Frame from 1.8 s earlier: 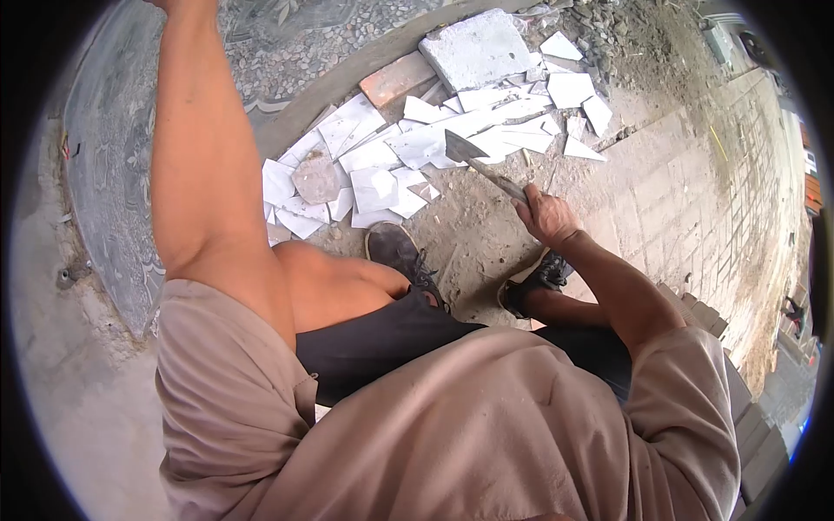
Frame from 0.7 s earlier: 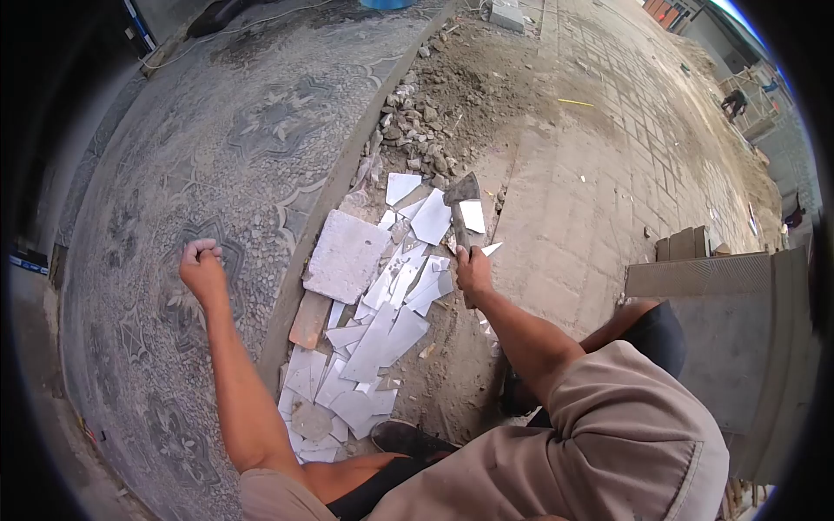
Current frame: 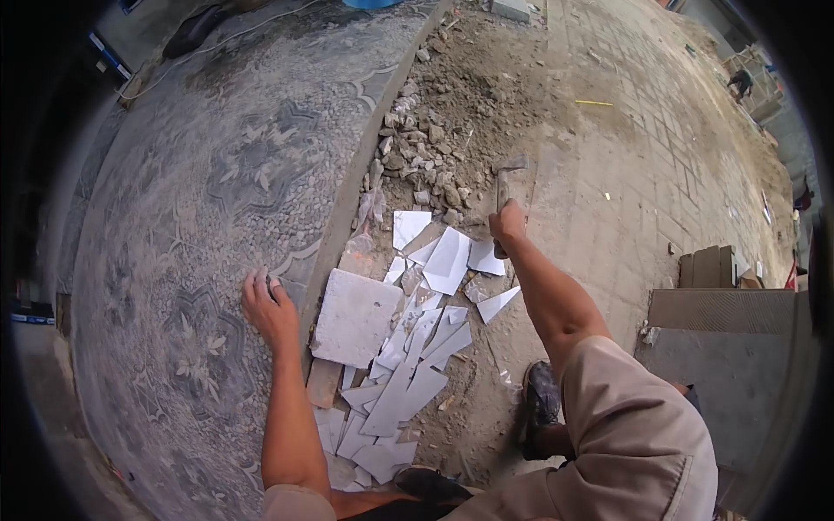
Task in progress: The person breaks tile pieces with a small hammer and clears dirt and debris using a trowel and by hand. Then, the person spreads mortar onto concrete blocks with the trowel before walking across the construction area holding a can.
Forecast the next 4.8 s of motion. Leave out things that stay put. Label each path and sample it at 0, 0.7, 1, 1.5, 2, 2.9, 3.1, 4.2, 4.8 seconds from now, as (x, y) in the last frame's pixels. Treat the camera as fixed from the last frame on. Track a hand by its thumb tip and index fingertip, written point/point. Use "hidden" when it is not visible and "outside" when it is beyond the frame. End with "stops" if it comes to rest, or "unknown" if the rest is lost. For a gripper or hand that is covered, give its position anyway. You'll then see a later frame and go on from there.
small hammer with wooden handle: (502, 195) (519, 157) (456, 189) (480, 267) (502, 317) (495, 321) (491, 369) (476, 195) (625, 220)
left hand: (273, 282)/(262, 270) (274, 277)/(261, 266) (276, 275)/(260, 266) (276, 277)/(262, 268) (275, 278)/(260, 270) (274, 281)/(260, 272) (274, 279)/(261, 271) (273, 278)/(257, 272) (281, 369)/(277, 382)
right hand: (494, 214)/(505, 211) (503, 168)/(504, 172) (457, 216)/(457, 216) (459, 300)/(463, 295) (463, 338)/(470, 337) (470, 353)/(474, 350) (454, 380)/(465, 378) (452, 219)/(456, 223) (627, 268)/(634, 271)

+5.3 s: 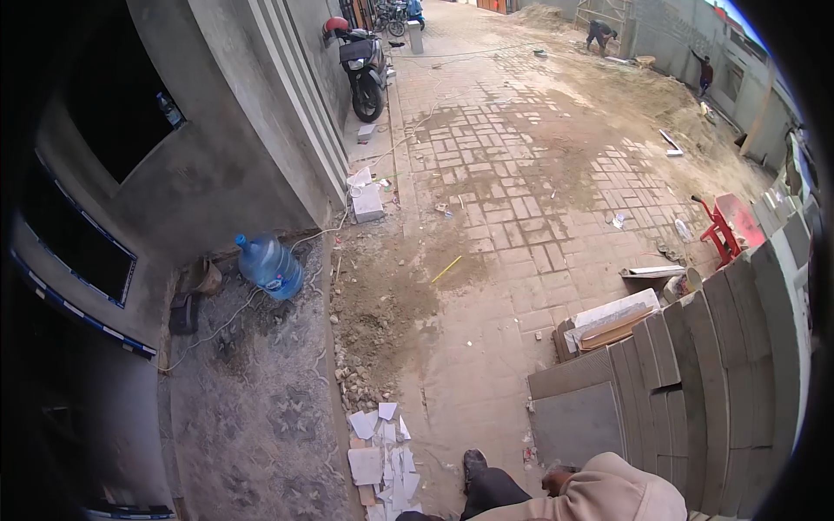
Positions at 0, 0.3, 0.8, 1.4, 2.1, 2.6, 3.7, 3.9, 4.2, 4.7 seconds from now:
small hammer with wooden handle: (553, 472) (536, 406) (556, 339) (519, 225) (482, 142) hidden (451, 139) (468, 143) (479, 145) (468, 148)
left hand: outside (356, 519)/(349, 520) (337, 409)/(338, 407) (336, 335)/(341, 328) (526, 334)/(528, 338) (427, 293)/(428, 295) (432, 268)/(436, 272) (445, 269)/(449, 272) (430, 261)/(433, 263) (411, 283)/(412, 285)
right hand: (547, 488)/(543, 483) (538, 418)/(541, 425) (554, 350)/(558, 357) (554, 287)/(555, 293) (488, 149)/(495, 144) (488, 152)/(495, 148) (461, 138)/(467, 136) (479, 144)/(484, 141) (487, 146)/(493, 143) (475, 151)/(481, 149)

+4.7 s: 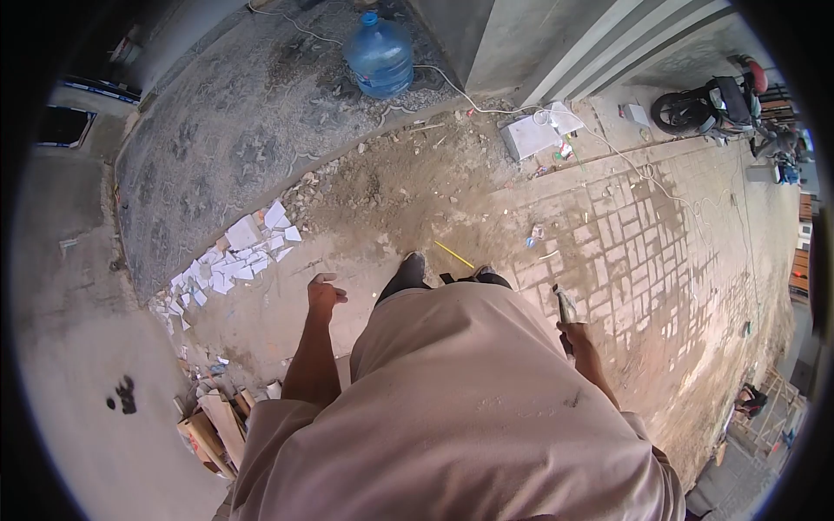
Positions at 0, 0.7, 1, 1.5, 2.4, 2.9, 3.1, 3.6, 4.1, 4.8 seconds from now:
small hammer with wooden handle: (564, 310) (536, 332) (558, 302) (641, 211) (622, 204) (627, 179) (629, 178) (625, 187) (591, 157) (520, 118)
left hand: (331, 282)/(336, 278) (343, 158)/(348, 155) outside outside unknown
right hand: (558, 322)/(561, 329) (529, 341)/(535, 348) (552, 309)/(555, 317) (638, 219)/(638, 227) (618, 212)/(623, 220) (623, 185)/(625, 196) (622, 181)/(623, 194) (621, 195)/(623, 204) (590, 165)/(593, 171) (529, 124)/(529, 124)

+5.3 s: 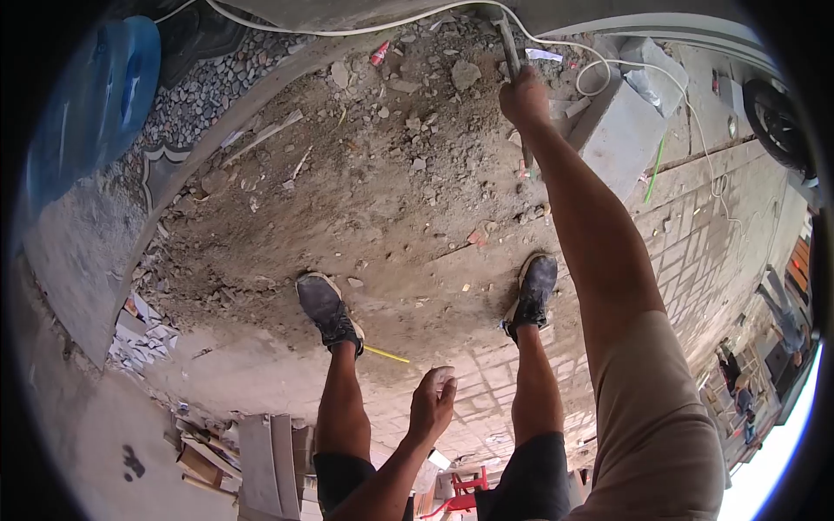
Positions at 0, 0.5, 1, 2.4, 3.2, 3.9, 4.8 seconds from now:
small hammer with wooden handle: (511, 55) (514, 80) (466, 70) (348, 210) (260, 62) (266, 4) (266, 4)
left hand: (453, 380)/(450, 371) (451, 378)/(449, 370) (444, 380)/(445, 372) (442, 390)/(443, 383) (403, 366)/(409, 378) (269, 408)/(278, 408) (93, 457)/(101, 452)
right hand: (508, 87)/(515, 81) (483, 117)/(491, 114) (426, 101)/(435, 96) (316, 257)/(330, 257) (212, 134)/(195, 97) (387, 388)/(396, 358) unknown

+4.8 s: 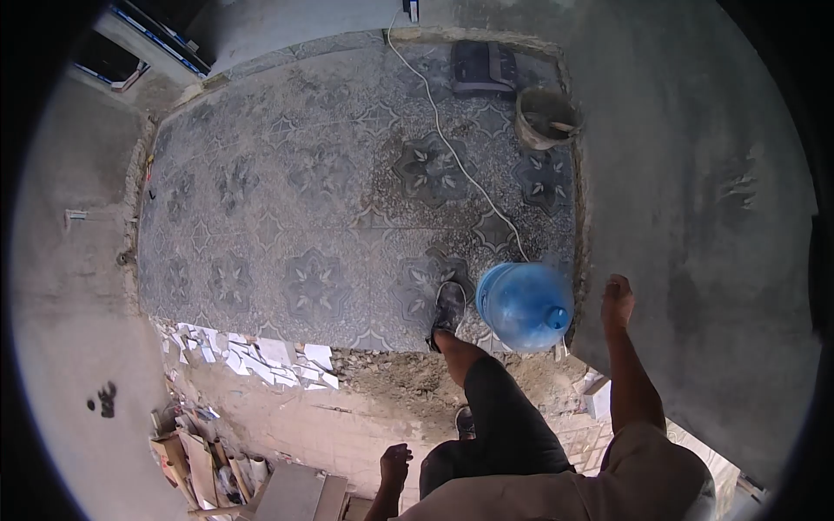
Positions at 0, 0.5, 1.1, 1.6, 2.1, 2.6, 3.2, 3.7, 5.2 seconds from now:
metal mortar trowel: (550, 125) (550, 125) (550, 125) (540, 120) (547, 120) (625, 155) (619, 345) (636, 277) (549, 470)
left hand: (406, 447)/(408, 446) (430, 312)/(422, 302) (496, 165)/(481, 149) (497, 138)/(479, 133) (479, 140)/(462, 134) (421, 214)/(412, 218) (351, 371)/(348, 376) (352, 432)/(351, 429) outside
right hand: (612, 286)/(610, 280) (605, 215)/(605, 213) (591, 104)/(598, 111) (565, 106)/(567, 108) (557, 115)/(559, 116) (636, 150)/(632, 164) (613, 362)/(614, 377) (614, 345)/(611, 359) (547, 499)/(546, 500)

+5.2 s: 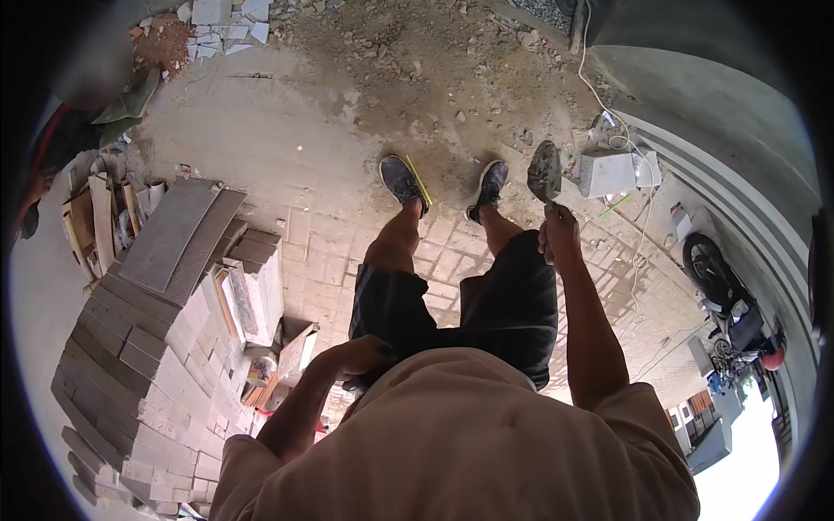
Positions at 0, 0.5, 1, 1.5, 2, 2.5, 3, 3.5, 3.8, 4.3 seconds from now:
metal mortar trowel: (546, 176) (506, 184) (480, 158) (480, 163) (471, 160) (470, 153) (492, 117) (508, 130) (511, 131) (476, 113)
left hand: (396, 361)/(397, 362) (504, 331)/(501, 331) (544, 234)/(541, 229) (543, 230)/(539, 225) (544, 234)/(539, 232) (543, 236)/(538, 235) (545, 236)/(541, 236) (545, 232)/(540, 232) (545, 226)/(540, 227) (546, 218)/(540, 221)
right hand: (547, 208)/(542, 217) (518, 198)/(524, 201) (497, 166)/(503, 164) (498, 170)/(505, 167) (488, 171)/(497, 167) (484, 160)/(493, 155) (500, 131)/(508, 135) (524, 129)/(535, 128) (526, 135)/(536, 132) (495, 110)/(505, 108)

